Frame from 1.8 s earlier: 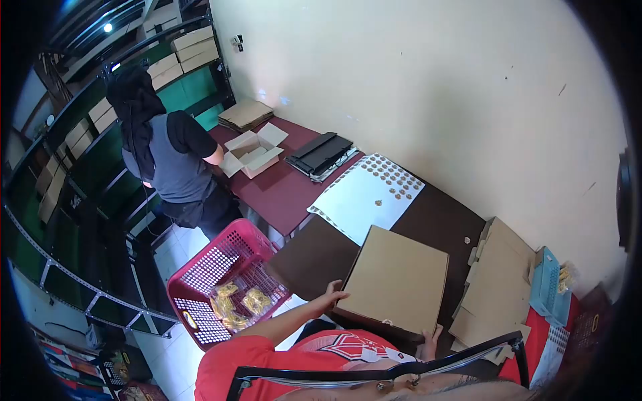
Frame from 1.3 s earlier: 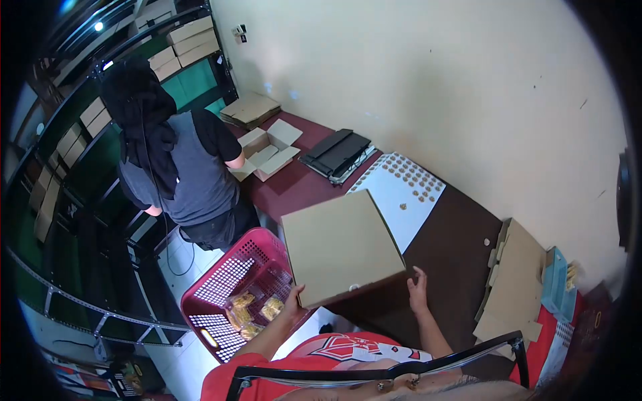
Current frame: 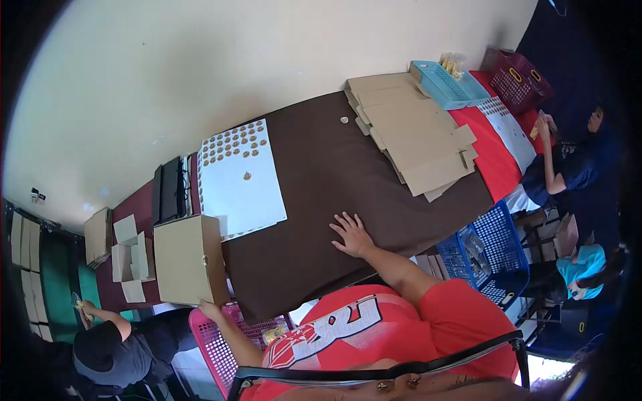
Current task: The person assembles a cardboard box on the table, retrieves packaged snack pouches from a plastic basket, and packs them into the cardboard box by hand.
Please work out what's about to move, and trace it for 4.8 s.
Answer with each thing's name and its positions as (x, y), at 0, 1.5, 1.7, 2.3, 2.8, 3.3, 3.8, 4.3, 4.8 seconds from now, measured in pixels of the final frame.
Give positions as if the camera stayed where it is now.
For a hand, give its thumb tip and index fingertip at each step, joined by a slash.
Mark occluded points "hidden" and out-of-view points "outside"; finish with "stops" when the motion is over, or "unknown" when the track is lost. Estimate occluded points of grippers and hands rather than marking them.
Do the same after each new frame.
foldable cardboard box: (406, 125) (363, 173) (334, 188) (331, 200) (331, 204) (328, 204) (327, 205) (323, 207) (319, 211)
left hand: (202, 298)/(204, 295) (390, 206)/(383, 199) (371, 232)/(367, 227) (366, 255)/(369, 251) (365, 255)/(367, 253) (365, 254)/(368, 255) (343, 267)/(359, 249) (359, 269)/(360, 265) (353, 264)/(355, 259)
right hand: (334, 243)/(333, 224) (439, 215)/(433, 211) (420, 219)/(414, 212) (390, 228)/(389, 212) (398, 218)/(396, 209) (398, 214)/(395, 208) (394, 240)/(392, 240) (391, 232)/(383, 222) (387, 201)/(384, 197)

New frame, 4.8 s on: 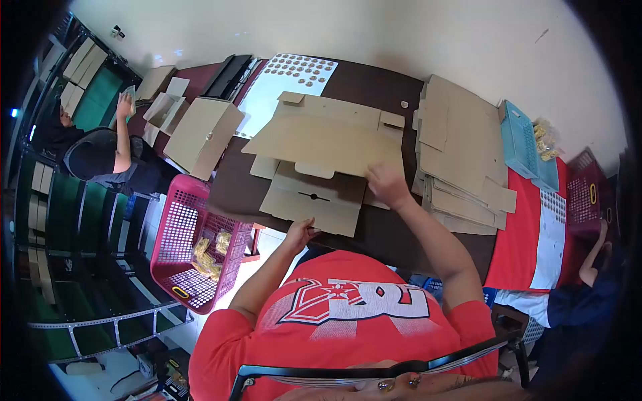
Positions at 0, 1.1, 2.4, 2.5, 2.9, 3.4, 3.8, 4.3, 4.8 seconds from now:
foldable cardboard box: (326, 160) (318, 131) (322, 143) (324, 145) (322, 140) stops
left hand: (310, 218)/(316, 216) (276, 167)/(277, 160) (265, 163)/(273, 155) (265, 169)/(274, 160) (276, 166)/(276, 156) (279, 168)/(279, 152) (279, 164)/(283, 146) (281, 164)/(283, 144) (281, 161)/(283, 139)
right hand: (371, 183)/(370, 175) (359, 142)/(370, 130) (372, 210)/(388, 204) (375, 215)/(392, 211) (364, 197)/(365, 190) (341, 188)/(346, 171) (339, 196)/(343, 177) (334, 194)/(343, 173) (332, 196)/(341, 174)

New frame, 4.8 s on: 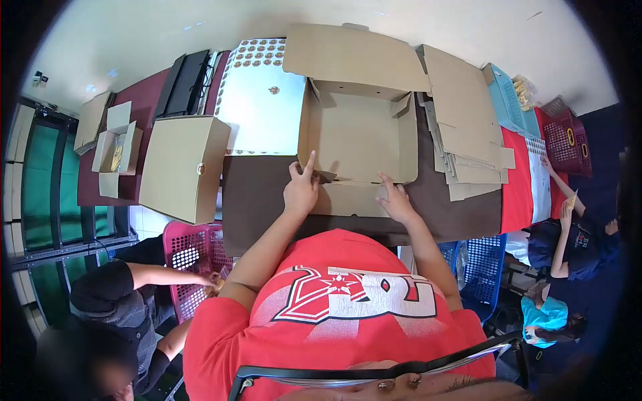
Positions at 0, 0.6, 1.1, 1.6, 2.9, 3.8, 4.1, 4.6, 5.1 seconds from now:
foldable cardboard box: (358, 138) (364, 141) (362, 144) (364, 144) (365, 141) (365, 139) (365, 139) (369, 133) (368, 126)
left hand: (316, 178)/(312, 152) (317, 183)/(312, 158) (320, 194)/(309, 155) (321, 189)/(309, 157) (332, 188)/(315, 157) (330, 198)/(317, 159) (322, 188)/(313, 156) (326, 199)/(314, 163) (329, 180)/(316, 159)
right hand: (378, 201)/(381, 175) (379, 208)/(381, 191) (424, 209)/(434, 203) (416, 199)/(421, 195) (393, 210)/(400, 189) (391, 207)/(391, 194) (394, 204)/(394, 194) (400, 171)/(400, 163) (413, 153)/(419, 141)

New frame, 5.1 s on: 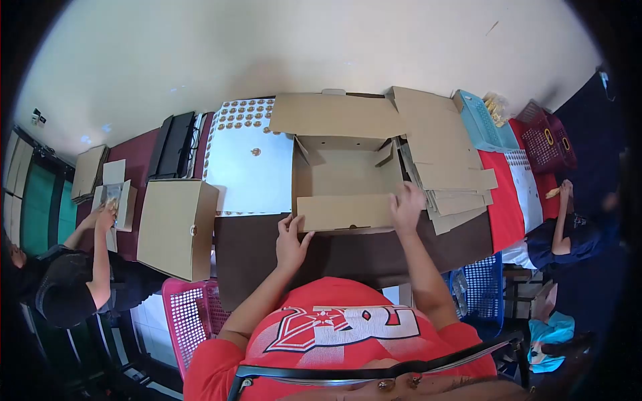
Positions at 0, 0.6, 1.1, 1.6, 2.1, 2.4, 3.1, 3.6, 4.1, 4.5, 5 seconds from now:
clear pouch of dark snacks: hidden hidden hidden hidden hidden hidden hidden hidden (460, 290) (477, 289) (518, 272)
left hand: (311, 235)/(297, 217) (322, 239)/(313, 218) (319, 232)/(309, 230) (309, 236)/(302, 230) (330, 256)/(329, 245) (386, 265)/(395, 259) (477, 292)/(479, 292) (462, 295)/(463, 292) (455, 286)/(467, 281) (477, 286)/(478, 283) (524, 255)/(523, 246)
right hand: (388, 199)/(392, 186) (379, 234)/(387, 206) (379, 228)/(381, 218) (391, 234)/(395, 226) (388, 263)/(401, 243) (410, 283)/(413, 269) (466, 321)/(470, 317) (463, 302)/(466, 298) (459, 291)/(464, 286) (474, 296)/(477, 292) (514, 283)/(512, 274)

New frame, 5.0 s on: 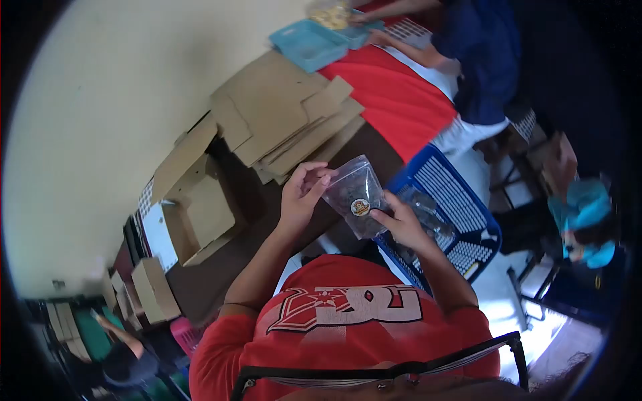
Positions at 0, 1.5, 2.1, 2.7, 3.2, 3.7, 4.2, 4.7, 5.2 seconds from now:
clear pouch of dark snacks: (357, 198) (168, 254) (170, 253) (173, 252) (178, 254) (181, 258) (179, 259) (181, 259) (185, 271)
left hand: (328, 178)/(326, 164) (162, 256)/(166, 250) (163, 252)/(170, 248) (165, 252)/(172, 246) (168, 252)/(176, 247) (170, 261)/(175, 254) (171, 260)/(177, 256) (171, 262)/(177, 254) (176, 261)/(178, 262)
right hand: (369, 215)/(370, 200) (167, 245)/(173, 240) (166, 259)/(176, 247) (172, 250)/(178, 244) (177, 261)/(180, 241) (179, 249)/(184, 243) (180, 267)/(183, 249) (181, 257)/(187, 247) (181, 256)/(182, 255)

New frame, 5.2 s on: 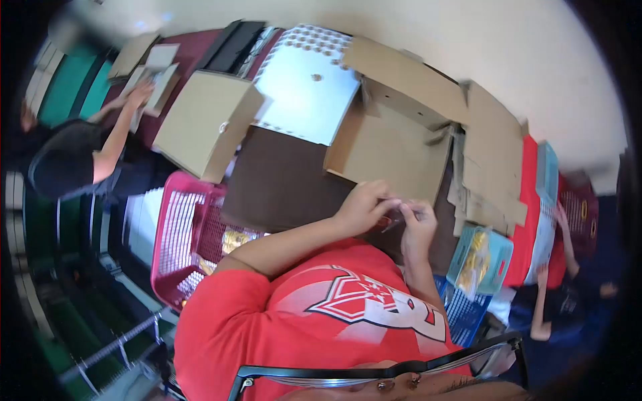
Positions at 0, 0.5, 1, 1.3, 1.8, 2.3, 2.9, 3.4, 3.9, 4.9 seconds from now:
clear pouch of dark snacks: (388, 223) (385, 233) (385, 196) (402, 198) (395, 208) (392, 206) (403, 184) (397, 193) (401, 193) (394, 194)
left hand: (395, 203)/(388, 201) (379, 197)/(380, 200) (389, 202)/(386, 181) (394, 202)/(396, 190) (390, 193)/(389, 196) (379, 181)/(380, 186) (401, 196)/(401, 176) (378, 159)/(391, 164) (401, 185)/(397, 167) (398, 184)/(397, 173)
right hand: (403, 205)/(407, 206) (417, 209)/(412, 207) (396, 200)/(397, 185) (395, 200)/(405, 187) (399, 202)/(406, 199) (416, 208)/(410, 198) (405, 197)/(411, 174) (392, 195)/(404, 179) (417, 190)/(411, 184) (383, 205)/(400, 180)

